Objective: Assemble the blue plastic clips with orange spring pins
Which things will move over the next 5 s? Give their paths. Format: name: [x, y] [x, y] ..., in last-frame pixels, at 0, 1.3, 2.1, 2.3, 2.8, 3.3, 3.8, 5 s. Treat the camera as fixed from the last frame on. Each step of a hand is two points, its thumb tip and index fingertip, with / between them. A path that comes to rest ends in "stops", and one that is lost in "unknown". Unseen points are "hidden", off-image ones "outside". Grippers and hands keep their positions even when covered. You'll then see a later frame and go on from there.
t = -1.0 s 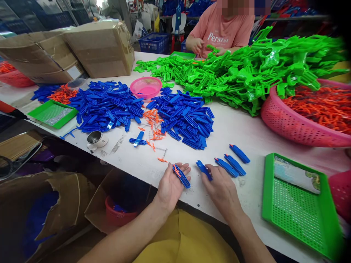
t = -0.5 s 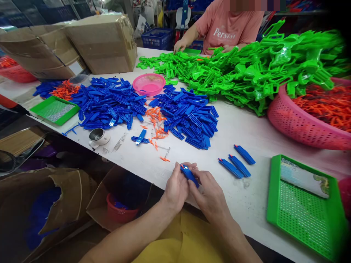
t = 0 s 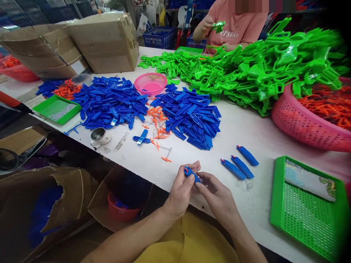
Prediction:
blue plastic clip body with orange pin: [191, 175] [236, 171] stops
blue plastic clip body: [143, 137] [142, 137] [152, 146] [166, 159] [150, 159] [176, 172] [181, 174] [161, 176]
orange spring pin: [166, 159] [166, 159] [187, 167] [188, 170] [190, 176] [192, 171] [179, 171] [157, 175]
left hand: [194, 174]/[196, 167] [145, 142]/[144, 134] [151, 146]/[154, 143] [164, 159]/[166, 155] [149, 154]/[147, 153] [168, 163]/[173, 166] [174, 164]/[183, 167] [161, 168]/[164, 167]
right hand: [197, 182]/[195, 176] [199, 168]/[193, 162] [191, 168]/[190, 166] [192, 170]/[192, 171] [197, 180]/[197, 176] [196, 176]/[196, 176] [185, 175]/[183, 174] [187, 154]/[186, 148]

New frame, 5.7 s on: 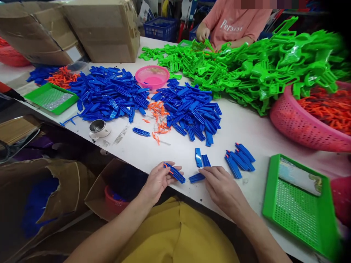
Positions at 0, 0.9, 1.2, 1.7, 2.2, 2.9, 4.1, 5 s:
blue plastic clip body: [175, 173] [190, 182] [192, 181] [196, 178] [198, 178] [203, 179] [234, 162] [239, 162]
orange spring pin: [170, 171] [187, 180] [188, 177] hidden hidden hidden hidden hidden
blue plastic clip cover: [197, 178] [221, 189] [224, 189] [204, 181] [204, 181] [206, 180] hidden hidden
blue plastic clip body: [141, 132] [141, 132] [141, 132] [141, 132] [141, 132] [141, 132] [142, 134] [152, 161]
orange spring pin: [156, 138] [156, 138] [156, 138] [156, 138] [156, 138] [156, 138] [156, 138] [170, 155]
left hand: [172, 166]/[174, 164] [189, 175]/[190, 173] [183, 166]/[191, 171] [189, 162]/[200, 170] [189, 162]/[201, 169] [207, 180]/[207, 173] [139, 135]/[143, 130] [154, 162]/[155, 158]
right hand: [206, 178]/[196, 171] [235, 195]/[231, 185] [222, 191]/[220, 184] [204, 184]/[202, 175] [205, 185]/[203, 174] [208, 184]/[205, 178] [232, 166]/[232, 159] [175, 154]/[173, 155]

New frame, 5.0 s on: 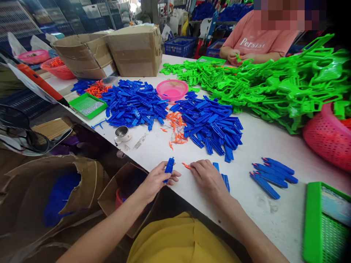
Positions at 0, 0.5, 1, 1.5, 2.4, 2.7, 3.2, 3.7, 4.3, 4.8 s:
blue plastic clip body: [169, 169] [175, 185] [194, 183] [199, 180] [195, 185] [198, 192] [208, 198] [212, 204] [218, 202] [217, 198]
orange spring pin: [186, 166] [188, 167] [196, 177] [196, 178] [188, 176] [190, 182] [198, 187] [204, 195] [210, 194] [211, 193]
blue plastic clip cover: [225, 182] [225, 182] [225, 182] [225, 182] [226, 183] [242, 194] [248, 219] [244, 201] [244, 204] [220, 201]
left hand: [172, 172]/[172, 167] [170, 172]/[177, 173] [182, 168]/[194, 172] [191, 168]/[201, 171] [196, 176]/[195, 174] [197, 183]/[197, 179] [204, 186]/[206, 183] [202, 185]/[211, 188] [206, 181]/[216, 186] [204, 180]/[220, 187]
right hand: [192, 166]/[190, 167] [193, 169]/[193, 171] [201, 183]/[199, 183] [202, 184]/[199, 185] [220, 189]/[220, 183] [241, 196]/[238, 188] [258, 210]/[258, 211] [243, 202]/[247, 195] [246, 208]/[245, 204] [223, 207]/[223, 203]

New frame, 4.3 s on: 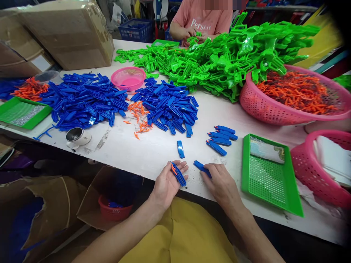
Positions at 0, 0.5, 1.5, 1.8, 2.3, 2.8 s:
blue plastic clip body: [178, 175] [177, 172] [180, 171] [184, 171] [185, 172] hidden
blue plastic clip cover: [202, 169] [183, 173] [181, 171] [185, 171] [186, 172] hidden
left hand: [170, 161]/[178, 162] [168, 161]/[180, 162] [181, 170]/[183, 164] [179, 170]/[179, 169] [181, 164]/[179, 166] [147, 153]/[147, 147]
right hand: [203, 171]/[203, 169] [184, 177]/[184, 174] [186, 176]/[184, 174] [190, 174]/[188, 172] [187, 173]/[187, 169] unknown

